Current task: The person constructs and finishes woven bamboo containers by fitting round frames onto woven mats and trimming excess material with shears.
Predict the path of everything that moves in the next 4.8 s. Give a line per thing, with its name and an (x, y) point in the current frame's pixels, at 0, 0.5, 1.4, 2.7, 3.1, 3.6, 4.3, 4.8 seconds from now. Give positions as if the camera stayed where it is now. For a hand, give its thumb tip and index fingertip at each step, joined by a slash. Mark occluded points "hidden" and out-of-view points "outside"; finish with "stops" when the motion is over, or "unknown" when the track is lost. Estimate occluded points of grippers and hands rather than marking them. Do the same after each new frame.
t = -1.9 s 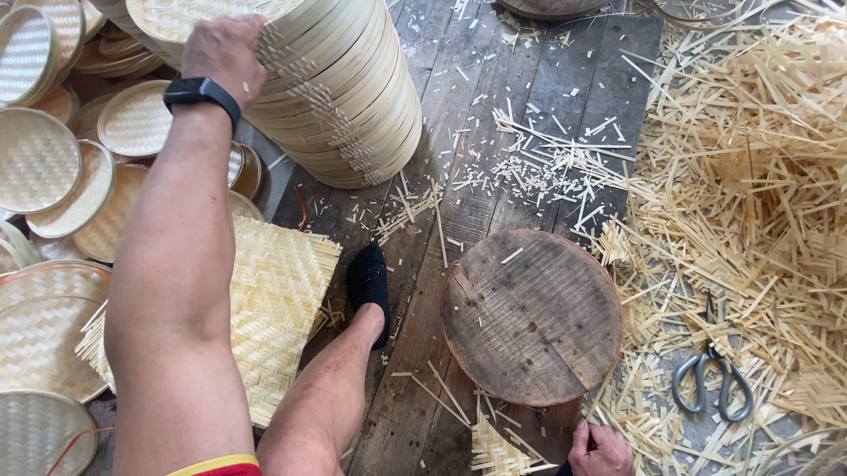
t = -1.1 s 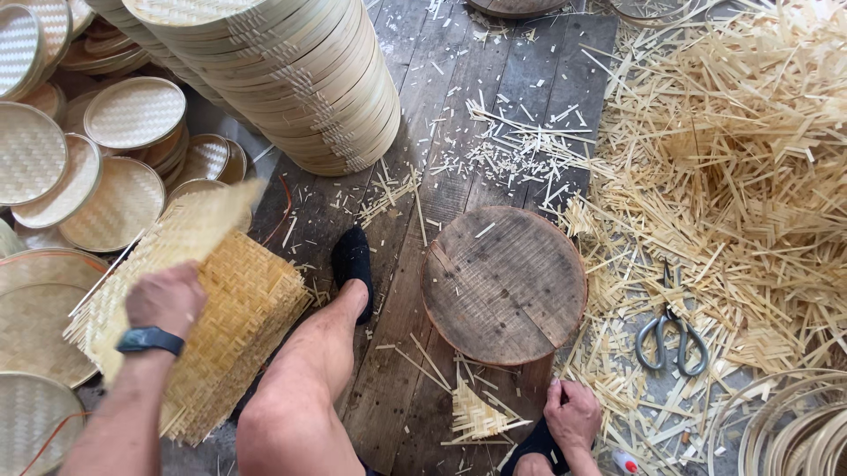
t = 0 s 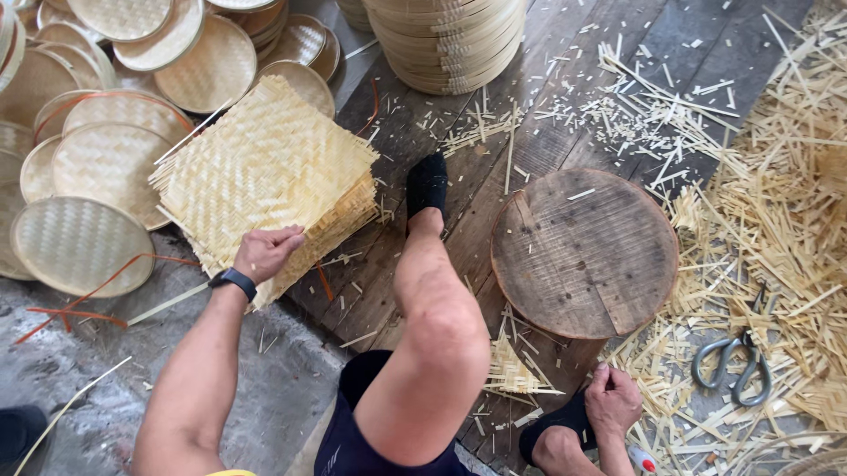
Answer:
square woven bamboo mat: (262, 182) (258, 147) (580, 276) (626, 272) (579, 272) (567, 271) (570, 272) (589, 276)
left hand: (299, 240)/(299, 229) (282, 173)/(278, 177) (500, 238)/(488, 223) (532, 270)/(527, 272) (494, 241)/(490, 233) (525, 272)/(503, 259) (499, 337)/(498, 340) (530, 355)/(519, 364)
right hand: (601, 364)/(602, 368) (602, 362)/(602, 367) (631, 332)/(638, 331) (552, 308)/(578, 281) (642, 321)/(658, 328) (639, 327)/(639, 332) outside outside

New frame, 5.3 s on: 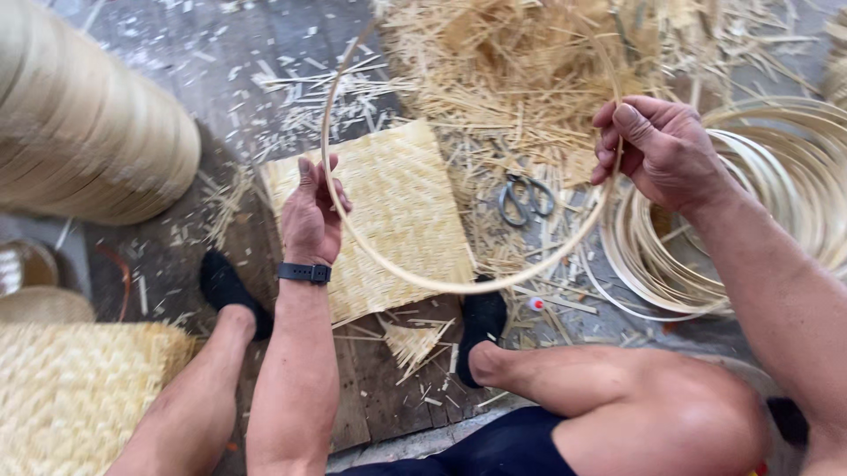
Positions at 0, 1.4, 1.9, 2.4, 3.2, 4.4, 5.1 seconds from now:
thin bamboo hoop: (470, 132) (384, 211) (385, 211) (371, 197) (359, 210) (370, 234) (368, 233)
left hand: (309, 167)/(341, 165) (257, 239)/(296, 236) (245, 210)/(266, 231) (242, 233)/(260, 243) (251, 247)/(264, 245) (297, 272)/(288, 268) (295, 273)/(289, 271)
right hand: (620, 112)/(598, 128) (445, 122)/(457, 123) (498, 132)/(494, 163) (493, 146)/(463, 166) (453, 188)/(455, 182) (448, 224)/(455, 218) (445, 225)/(450, 222)

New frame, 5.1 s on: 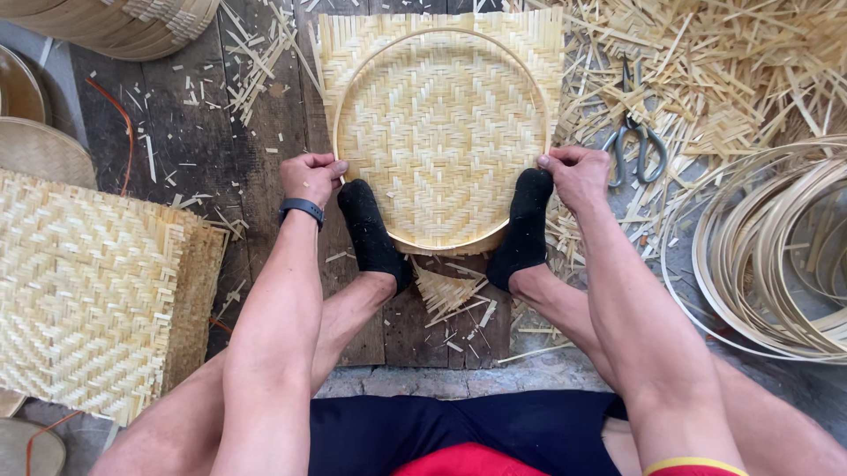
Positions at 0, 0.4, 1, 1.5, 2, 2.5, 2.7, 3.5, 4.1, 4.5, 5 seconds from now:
square woven bamboo mat: (441, 132) (446, 113) (451, 121) (451, 131) (445, 135) (443, 146) stops
thin bamboo hoop: (441, 139) (451, 136) (451, 145) (450, 151) (443, 157) (442, 162) (446, 161) (444, 160) (441, 163) (441, 162) (447, 159)
left hand: (344, 163)/(337, 159) (442, 33)/(433, 7) (438, 25)/(435, 25) (437, 44)/(441, 32) (443, 29)/(429, 47) (449, 31)/(428, 60) (447, 27)/(427, 57) (465, 21)/(442, 49) (466, 25)/(442, 50) (463, 28)/(439, 52) (426, 16)/(410, 6)
right hand: (541, 159)/(547, 154) (415, 242)/(419, 186) (437, 228)/(422, 191) (402, 238)/(415, 204) (468, 39)/(471, 35) (526, 61)/(528, 96) (525, 61)/(521, 107) (509, 45)/(515, 67) (528, 67)/(520, 110) (510, 50)/(505, 84) outside

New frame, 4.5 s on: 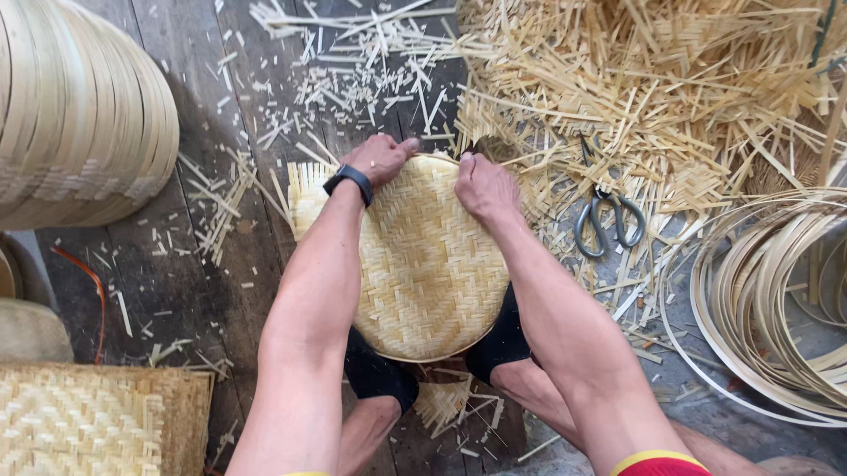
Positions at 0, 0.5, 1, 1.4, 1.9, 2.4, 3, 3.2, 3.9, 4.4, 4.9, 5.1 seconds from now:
square woven bamboo mat: (417, 254) (421, 258) (419, 259) (422, 260) (399, 241) (379, 211) (429, 232) (425, 226) (439, 268) (420, 280) (429, 284) (429, 284)
thin bamboo hoop: (420, 257) (425, 261) (422, 258) (425, 259) (401, 241) (379, 211) (429, 232) (425, 226) (438, 268) (422, 280) (429, 284) (432, 284)
round wooden mold board: hidden hidden hidden hidden hidden hidden hidden hidden (443, 281) (425, 294) (432, 301) (435, 299)
left hand: (417, 142)/(398, 161) (378, 137)/(361, 125) (305, 201)/(328, 226) (304, 225)/(329, 263) (287, 223)/(295, 231) (277, 255)/(283, 270) (318, 249)/(341, 260) (305, 254)/(330, 242) (373, 259)/(349, 260) (422, 300)/(353, 295) (409, 311)/(364, 274) (410, 303)/(372, 266)
right hand: (468, 155)/(469, 182) (354, 131)/(349, 116) (306, 201)/(345, 191) (302, 212)/(363, 196) (387, 198)/(392, 169) (546, 267)/(558, 259) (520, 257)/(531, 247) (533, 260)/(536, 244) (521, 267)/(531, 268) (453, 290)/(447, 233) (472, 298)/(457, 257) (469, 291)/(463, 257)

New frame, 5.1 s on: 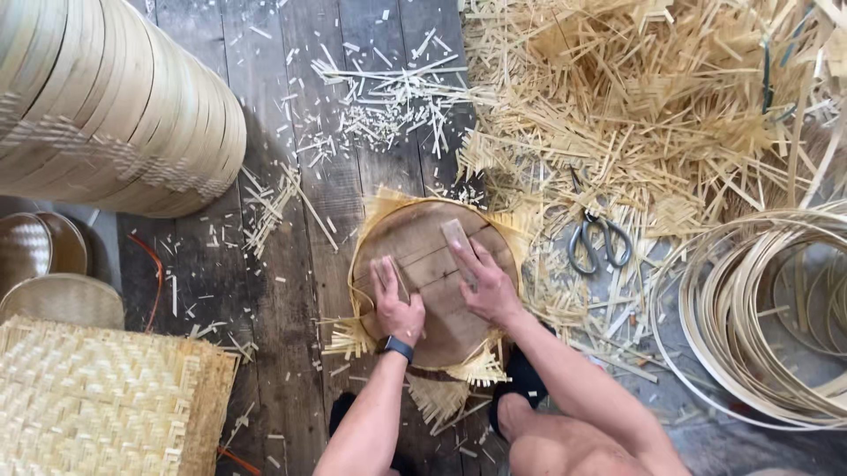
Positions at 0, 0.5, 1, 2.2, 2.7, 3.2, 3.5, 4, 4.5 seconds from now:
square woven bamboo mat: (431, 284) (420, 275) (423, 269) (423, 275) (422, 277) (422, 278) (419, 283) (415, 286) (417, 291)
thin bamboo hoop: (434, 284) (421, 276) (423, 269) (424, 275) (423, 277) (425, 278) (422, 284) (417, 286) (419, 291)
round wooden mold board: (434, 284) (423, 275) (425, 268) (428, 274) (427, 277) (429, 277) (427, 283) (422, 285) (423, 290)
dark metal shears: (596, 231) (589, 236) (578, 316) (524, 240) (517, 234) (515, 231) (530, 243) (525, 242) (512, 244)
left hand: (413, 291)/(382, 251) (473, 293)/(452, 242) (469, 302)/(470, 257) (452, 319)/(472, 274) (439, 334)/(465, 294) (427, 341)/(455, 307) (452, 266)/(395, 256) (472, 261)/(395, 247) (480, 278)/(404, 246)
right hand: (465, 278)/(460, 245) (585, 266)/(609, 249) (563, 323)/(578, 331) (522, 243)/(550, 236) (522, 244)/(542, 235) (529, 238)/(540, 231) (532, 249)/(551, 235) (527, 243)/(551, 232) (520, 257)/(540, 239)

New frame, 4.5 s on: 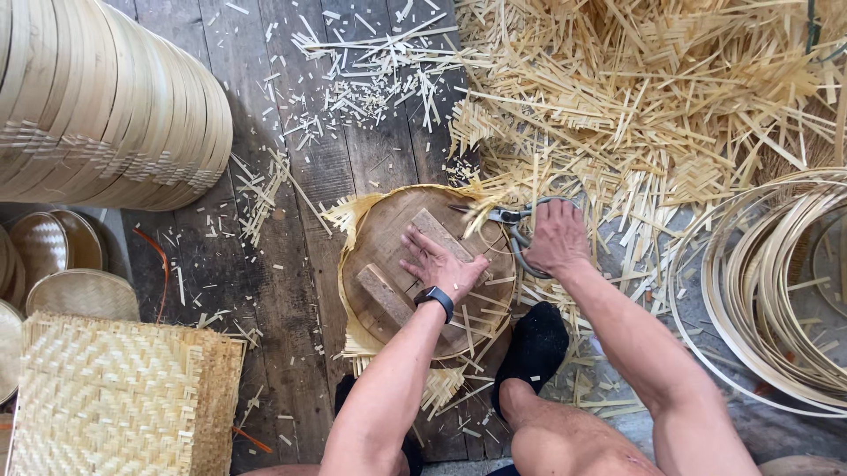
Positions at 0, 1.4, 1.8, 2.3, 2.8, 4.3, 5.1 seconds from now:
dark metal shears: (516, 222) (511, 210) (522, 216) (517, 214) (515, 219) (500, 209) (524, 218)
left hand: (484, 258)/(405, 229) (477, 299)/(429, 226) (466, 303)/(443, 234) (459, 304)/(456, 245) (445, 310)/(463, 259) (441, 218)/(376, 248) (465, 237)/(388, 234)
right hand: (527, 235)/(549, 215) (523, 218)/(538, 196) (536, 215)/(554, 206) (523, 211)/(548, 203) (531, 234)/(546, 219) (526, 216)/(533, 211) (529, 214)/(549, 216)

